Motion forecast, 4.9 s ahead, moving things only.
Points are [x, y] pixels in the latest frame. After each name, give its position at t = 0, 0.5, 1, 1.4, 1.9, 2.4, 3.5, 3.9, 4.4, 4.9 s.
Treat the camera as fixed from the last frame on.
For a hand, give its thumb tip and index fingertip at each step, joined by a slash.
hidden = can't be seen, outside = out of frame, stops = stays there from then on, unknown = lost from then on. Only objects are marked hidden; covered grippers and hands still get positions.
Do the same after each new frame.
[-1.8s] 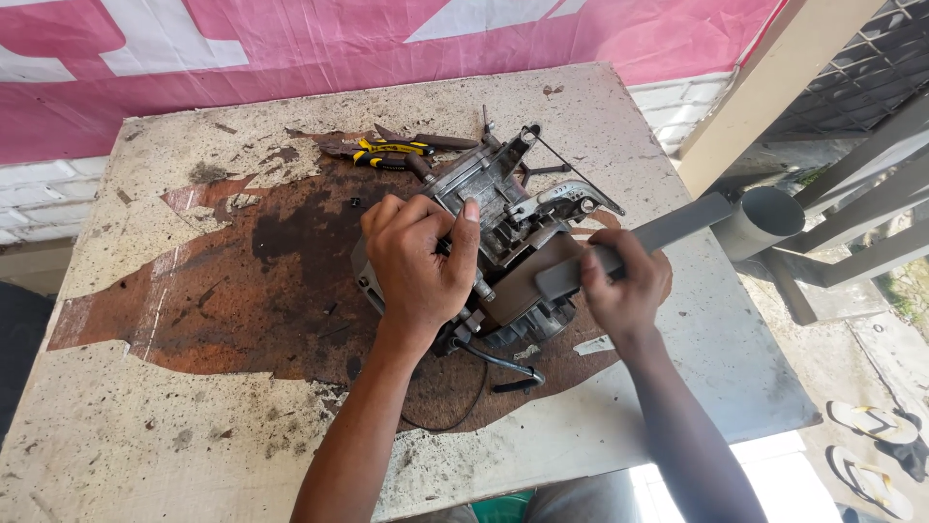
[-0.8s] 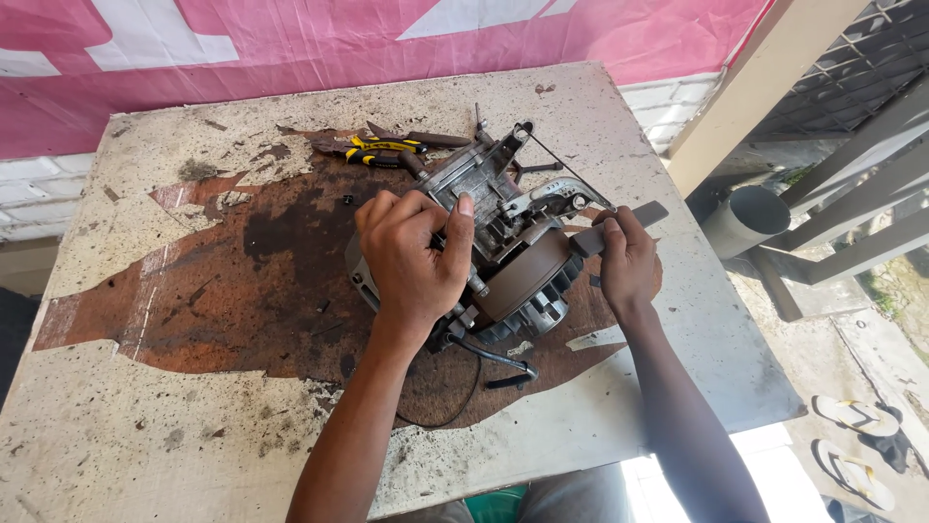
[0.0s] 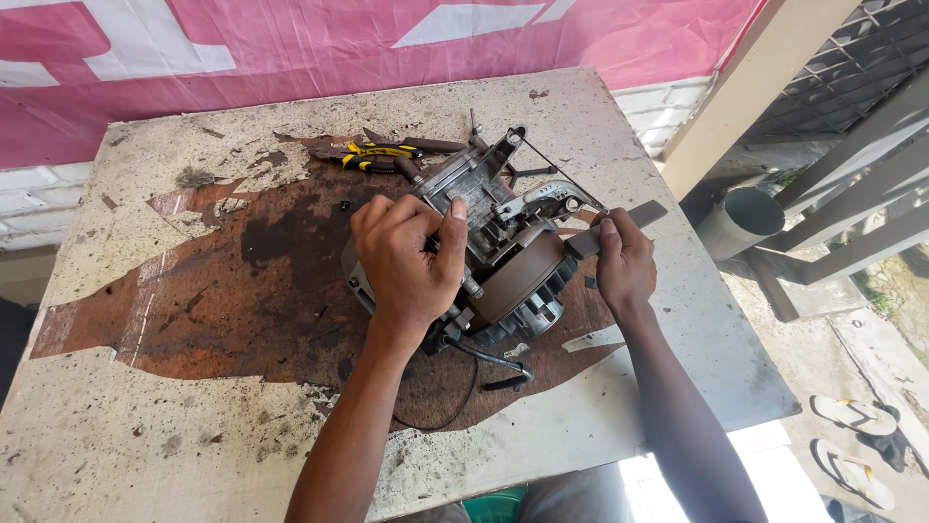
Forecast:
right hand: [612, 220]/[592, 228] [604, 226]/[600, 222] [588, 235]/[587, 231] [593, 233]/[598, 223] [581, 249]/[580, 239] [588, 246]/[582, 239] [588, 227]/[588, 221] [583, 222]/[588, 218] [559, 237]/[574, 225] [560, 234]/[581, 224]

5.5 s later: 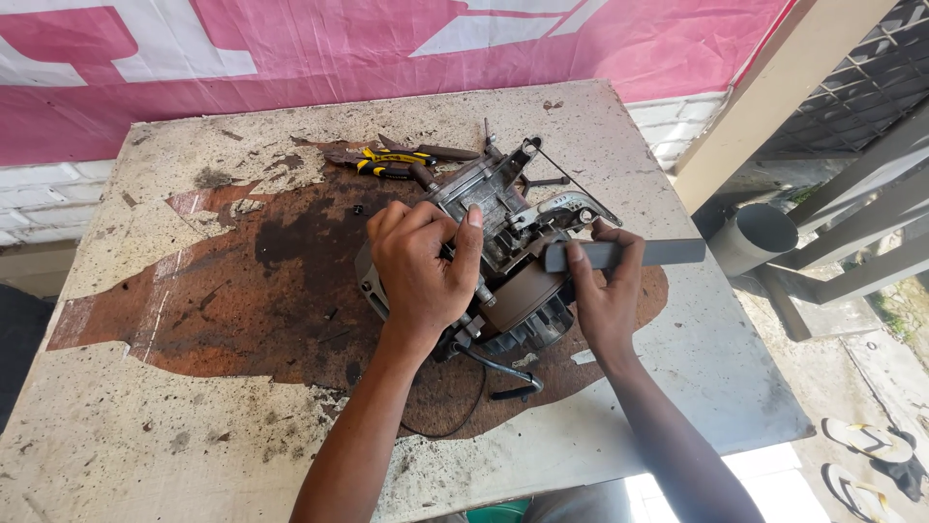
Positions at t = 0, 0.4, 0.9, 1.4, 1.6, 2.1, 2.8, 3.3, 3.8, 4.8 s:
flat gray abrasive strip: [624, 254] [625, 256] [619, 258] [615, 264] [642, 255] [630, 259] [671, 242] [637, 244] [616, 258] [654, 244]
right hand: [572, 245]/[600, 236] [572, 242]/[600, 236] [554, 257]/[582, 244] [558, 261]/[579, 250] [584, 242]/[607, 235] [569, 247]/[589, 239] [605, 235]/[620, 231] [611, 236]/[598, 241] [605, 252]/[575, 259] [634, 232]/[612, 240]

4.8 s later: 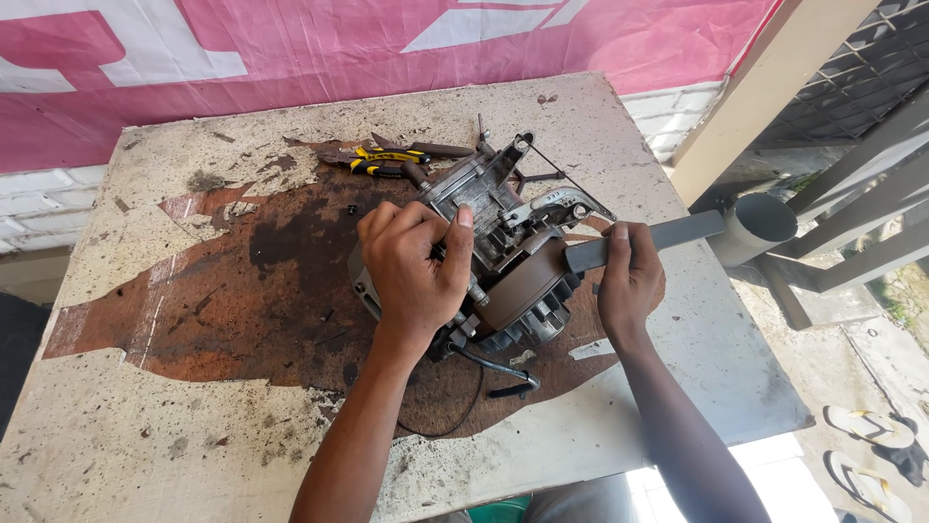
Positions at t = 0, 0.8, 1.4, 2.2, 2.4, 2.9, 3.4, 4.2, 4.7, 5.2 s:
flat gray abrasive strip: [644, 240] [628, 242] [627, 245] [619, 246] [623, 240] [629, 236] [606, 243] [609, 249] [614, 247] [616, 243]
right hand: [624, 229]/[604, 237] [610, 235]/[589, 233] [610, 236]/[598, 237] [601, 242]/[584, 241] [608, 237]/[590, 237] [615, 229]/[597, 231] [597, 240]/[577, 245] [573, 253]/[579, 246] [586, 243]/[585, 240] [604, 230]/[591, 234]

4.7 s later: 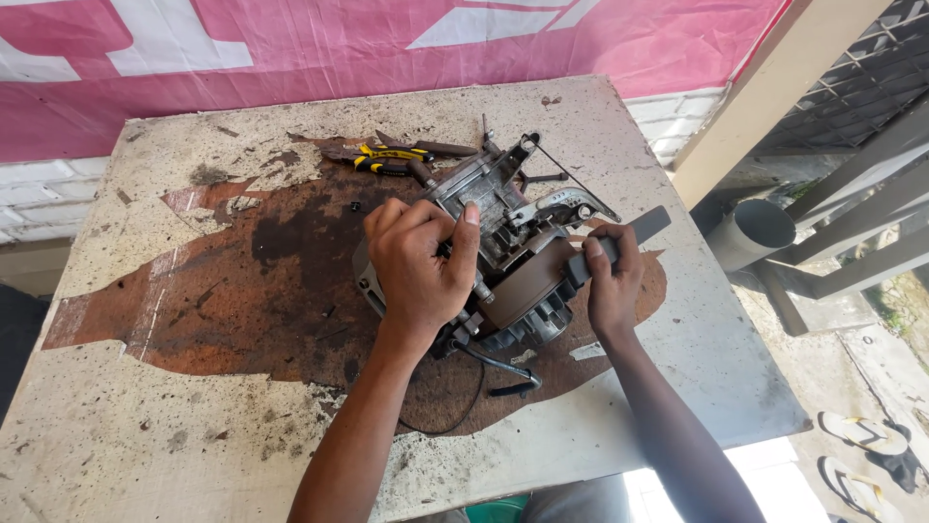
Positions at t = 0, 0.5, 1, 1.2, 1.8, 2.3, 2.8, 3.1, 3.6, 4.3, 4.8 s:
right hand: [590, 240]/[589, 237] [608, 228]/[594, 231] [577, 247]/[581, 238] [598, 230]/[593, 229] [578, 248]/[580, 240] [595, 237]/[587, 236] [609, 226]/[599, 232] [608, 225]/[592, 235] [619, 221]/[596, 235] [617, 232]/[587, 235] [602, 231]/[600, 233]

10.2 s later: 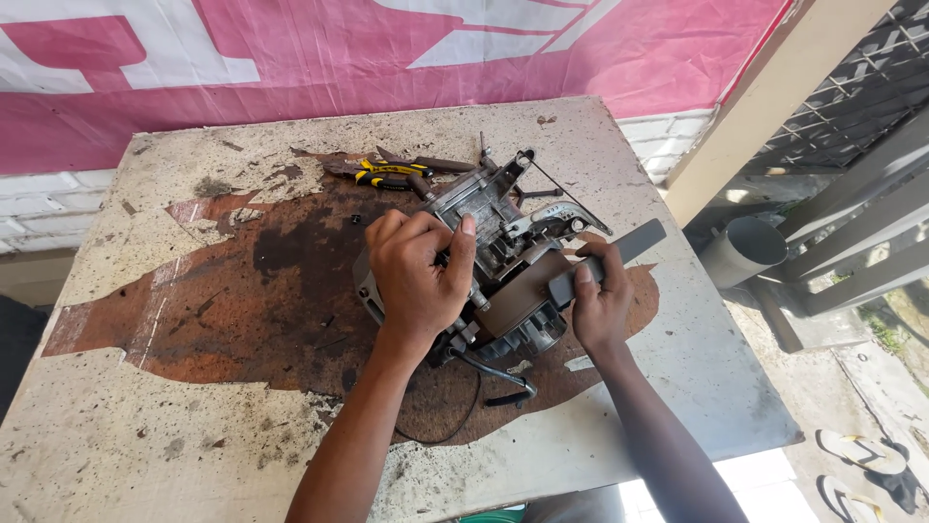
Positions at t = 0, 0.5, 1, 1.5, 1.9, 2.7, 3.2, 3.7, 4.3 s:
flat gray abrasive strip: [607, 261] [617, 252] [626, 246] [617, 248] [618, 245] [619, 250] [618, 252] [611, 256] [615, 248]
right hand: [580, 264]/[576, 253] [605, 242]/[589, 241] [602, 236]/[597, 238] [596, 245]/[588, 240] [597, 244]/[589, 236] [603, 244]/[587, 240] [589, 252]/[580, 244] [587, 255]/[577, 247] [607, 238]/[587, 241]

